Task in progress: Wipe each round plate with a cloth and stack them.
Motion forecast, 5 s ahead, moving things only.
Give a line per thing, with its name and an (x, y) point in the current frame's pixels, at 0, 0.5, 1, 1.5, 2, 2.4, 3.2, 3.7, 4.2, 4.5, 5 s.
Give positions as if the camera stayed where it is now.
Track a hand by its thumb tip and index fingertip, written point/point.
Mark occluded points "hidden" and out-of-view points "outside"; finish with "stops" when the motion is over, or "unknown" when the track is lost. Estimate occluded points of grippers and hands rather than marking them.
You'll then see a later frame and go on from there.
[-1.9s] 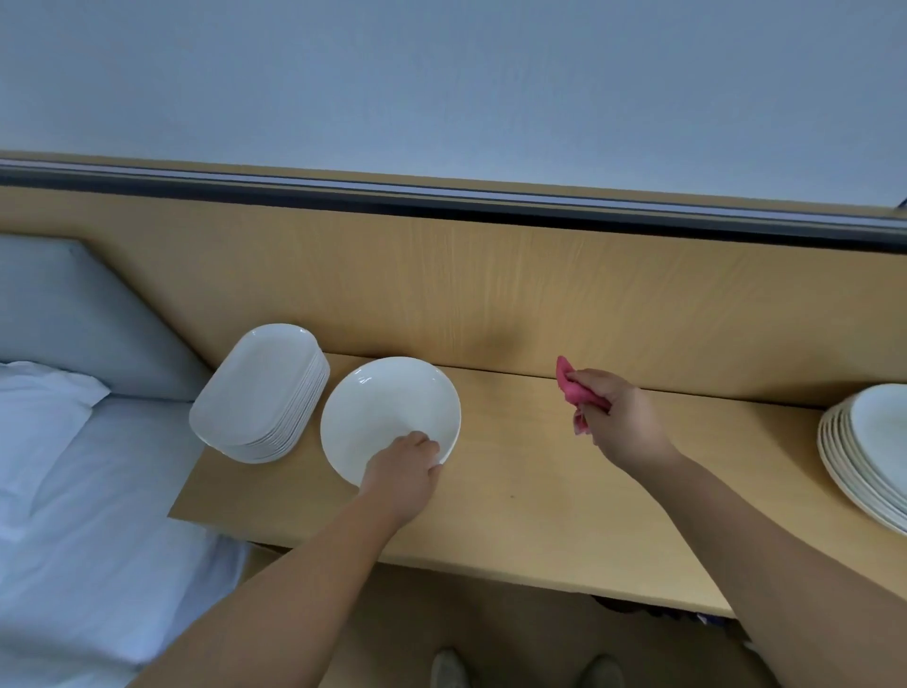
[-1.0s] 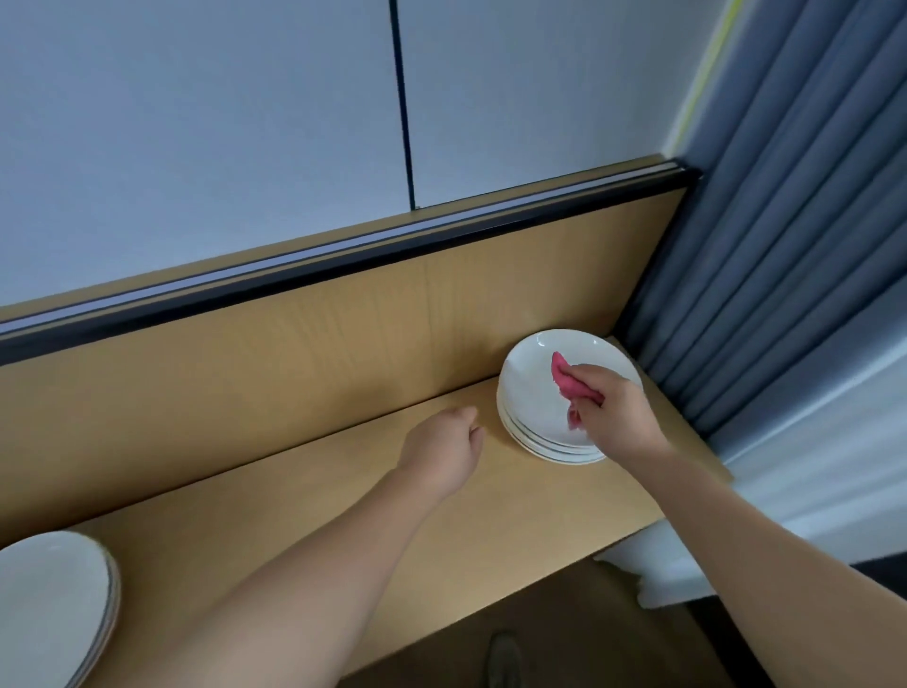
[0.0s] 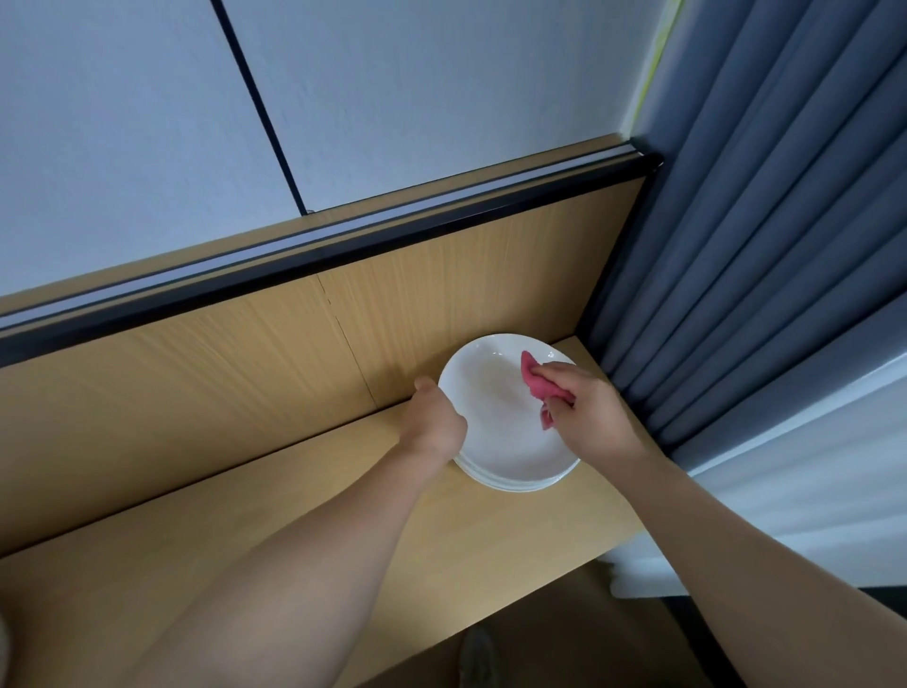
pink cloth: (540, 384) (445, 397) (261, 524) (227, 546) (218, 544) (183, 605) (245, 652) (284, 575) (247, 533) (237, 535) (232, 549)
round white plate: (512, 407) (423, 445) (255, 574) (246, 598) (246, 593) (246, 592) (249, 591) (256, 585) stops
left hand: (442, 420)/(435, 399) (329, 465)/(327, 446) (150, 623)/(153, 603) (143, 650)/(149, 619) (135, 636)/(170, 597) (137, 638)/(173, 624) (150, 632)/(178, 579) (184, 640)/(220, 586) (177, 646)/(217, 582) (178, 645)/(217, 583) (184, 641)/(220, 587)
right hand: (560, 397)/(529, 398) (467, 405)/(418, 382) (294, 536)/(245, 526) (254, 553)/(220, 547) (223, 585)/(209, 534) (208, 633)/(161, 611) (264, 670)/(274, 687) (305, 593)/(305, 606) (269, 543)/(259, 552) (252, 558)/(236, 543) (257, 549)/(247, 563)

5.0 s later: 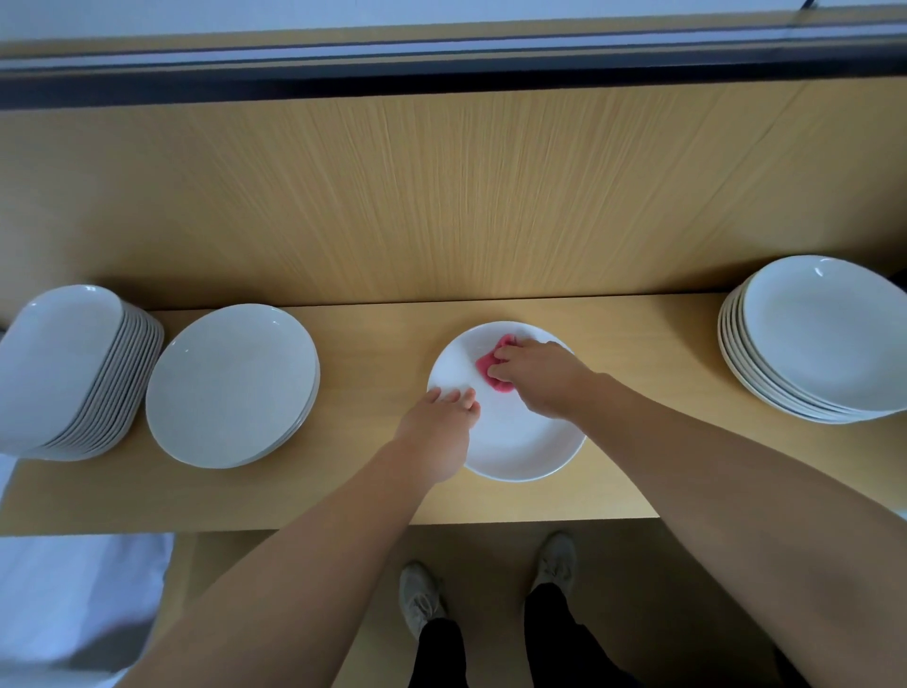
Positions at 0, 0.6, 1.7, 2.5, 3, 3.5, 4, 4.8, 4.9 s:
pink cloth: (497, 365) (583, 349) (547, 266) (392, 320) (445, 318) (485, 344) (493, 355) (501, 425) (492, 428)
round white plate: (507, 401) (510, 402) (486, 366) (436, 390) (430, 388) (433, 394) (437, 399) (444, 397) (446, 397)
left hand: (455, 422)/(478, 393) (531, 470)/(541, 417) (455, 322)/(471, 335) (400, 382)/(396, 369) (401, 389)/(380, 368) (401, 399)/(373, 379) (407, 402)/(382, 377) (426, 413)/(398, 398) (430, 415)/(403, 396)
right hand: (523, 372)/(506, 382) (605, 359)/(577, 362) (572, 281)/(545, 280) (435, 335)/(381, 329) (469, 327)/(430, 318) (502, 354)/(470, 326) (506, 362)/(476, 336) (492, 458)/(489, 419) (482, 466)/(480, 427)

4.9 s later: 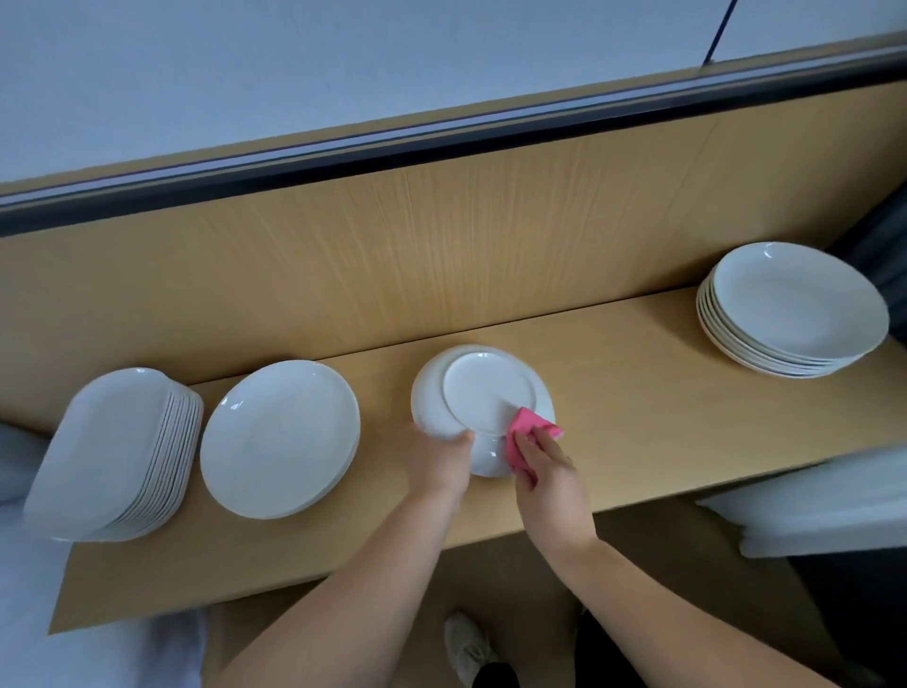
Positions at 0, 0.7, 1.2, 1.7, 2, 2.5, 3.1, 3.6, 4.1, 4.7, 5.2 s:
pink cloth: (527, 434) (469, 380) (517, 390) (547, 369) (564, 323) (488, 335) (437, 374) (473, 376) (704, 317) (882, 284) (862, 280)
round white plate: (483, 410) (491, 408) (493, 411) (504, 406) (507, 371) (334, 403) (298, 433) (274, 440) stops
left hand: (471, 430)/(442, 418) (478, 429)/(465, 410) (484, 429)/(444, 419) (490, 417)/(480, 409) (517, 381)/(503, 371) (352, 448)/(357, 414) (315, 495)/(328, 463) (358, 436)/(354, 440) (573, 346)/(561, 346) (742, 292)/(725, 293) (714, 302)/(699, 294)
right hand: (525, 470)/(516, 435) (480, 398)/(467, 401) (534, 405)/(517, 413) (562, 374)/(540, 387) (577, 324)/(568, 337) (510, 339)/(475, 347) (466, 379)/(438, 391) (500, 384)/(469, 391) (723, 330)/(687, 320) (889, 294)/(857, 281) (875, 292)/(843, 279)

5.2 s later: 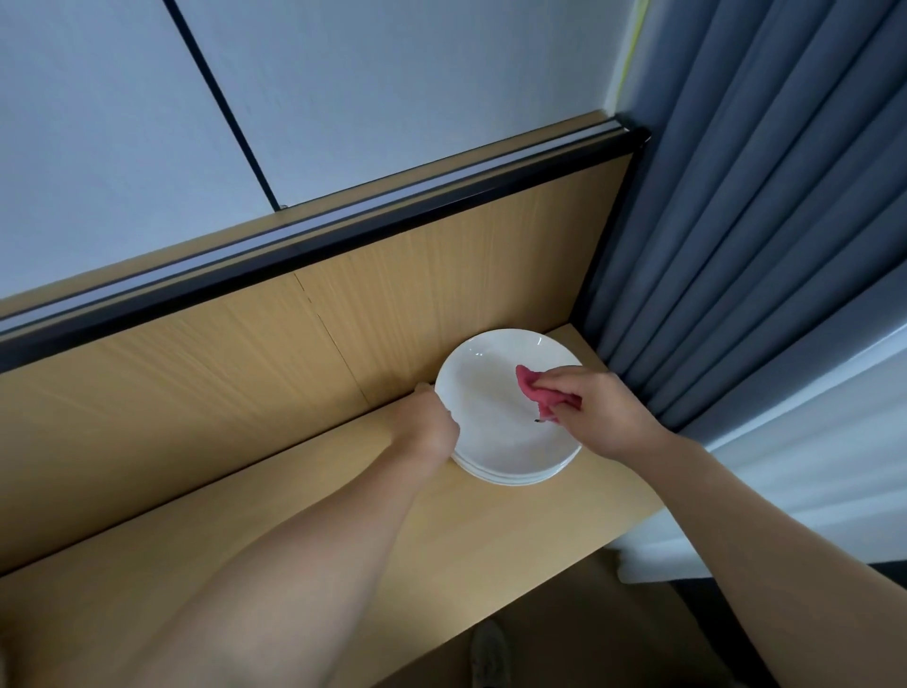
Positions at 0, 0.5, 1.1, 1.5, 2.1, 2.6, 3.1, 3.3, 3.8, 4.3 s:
pink cloth: (540, 390) (541, 387) (392, 414) (228, 529) (185, 564) (201, 557) (170, 636) (181, 661) (253, 657) (274, 586)
round white plate: (509, 401) (506, 404) (375, 466) (239, 576) (227, 608) (228, 607) (227, 606) (226, 609) (231, 612) (240, 605)
left hand: (440, 414)/(429, 404) (433, 416)/(427, 396) (278, 486)/(280, 475) (136, 617)/(143, 605) (130, 654)/(142, 638) (120, 658)/(159, 619) (127, 660)/(162, 632) (118, 666)/(161, 632) (134, 662)/(162, 578) (163, 656)/(202, 598)
right hand: (555, 399)/(521, 393) (554, 394)/(521, 388) (415, 424)/(377, 422) (254, 535)/(213, 550) (197, 578)/(182, 588) (216, 587)/(204, 534) (204, 652)/(148, 631) (202, 675)/(165, 672) (286, 656)/(281, 676) (295, 597)/(273, 593)

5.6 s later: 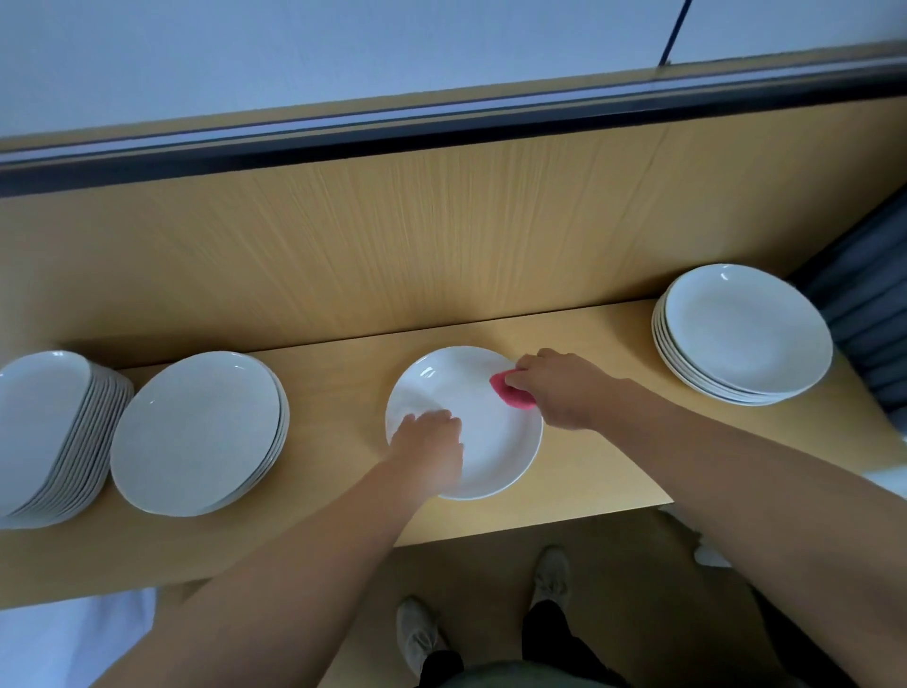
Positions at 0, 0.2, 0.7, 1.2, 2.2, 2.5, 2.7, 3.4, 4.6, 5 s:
pink cloth: (512, 389) (534, 362) (540, 347) (516, 280) (370, 351) (383, 340) (402, 335) (468, 379) (420, 400) (427, 360)
round white plate: (463, 423) (462, 422) (458, 413) (456, 362) (422, 410) (417, 409) (415, 408) (416, 416) (427, 406) (429, 404)
left hand: (461, 437)/(452, 432) (525, 463)/(500, 444) (500, 461)/(503, 421) (456, 340)/(455, 348) (382, 411)/(374, 399) (381, 409)/(369, 388) (382, 411)/(368, 383) (378, 428)/(345, 377) (408, 427)/(360, 395) (407, 425)/(361, 392)
right hand: (538, 387)/(509, 387) (560, 371)/(535, 367) (567, 358)/(532, 342) (540, 295)/(500, 253) (410, 358)/(354, 342) (416, 347)/(369, 336) (426, 341)/(383, 327) (466, 386)/(446, 369) (451, 426)/(414, 400) (459, 381)/(419, 359)

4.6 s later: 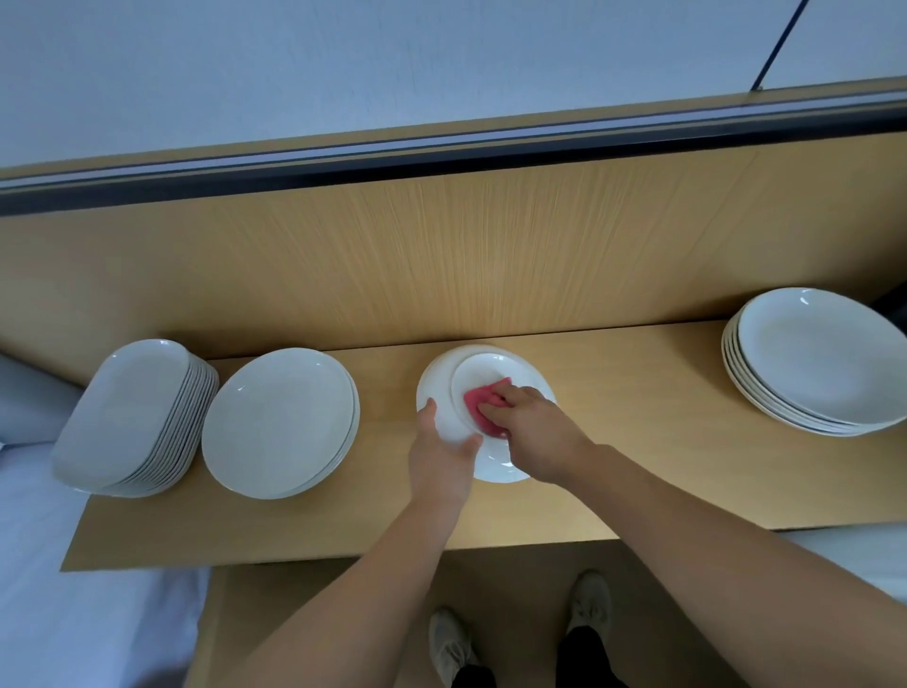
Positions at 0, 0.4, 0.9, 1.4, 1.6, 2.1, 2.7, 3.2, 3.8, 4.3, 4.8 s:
pink cloth: (486, 406) (492, 368) (525, 400) (549, 333) (546, 314) (487, 346) (423, 396) (422, 411) (566, 372) (825, 360) (845, 349)
round white plate: (488, 413) (489, 411) (491, 409) (499, 373) (480, 342) (346, 390) (293, 420) (292, 413) (277, 412) (277, 412) hidden
left hand: (477, 431)/(430, 397) (476, 428)/(431, 394) (482, 423)/(454, 413) (498, 380)/(498, 369) (483, 366)/(475, 340) (344, 439)/(354, 400) (289, 474)/(313, 436) (299, 476)/(313, 457) (468, 391)/(458, 389) (705, 353)/(686, 349) (754, 329)/(726, 331)
right hand: (516, 433)/(480, 406) (523, 390)/(484, 367) (552, 412)/(516, 412) (570, 342)/(544, 349) (566, 326)/(535, 320) (506, 358)/(481, 358) (450, 411)/(427, 417) (445, 424)/(419, 417) (592, 394)/(562, 387) (839, 377)/(801, 348) (864, 366)/(827, 353)

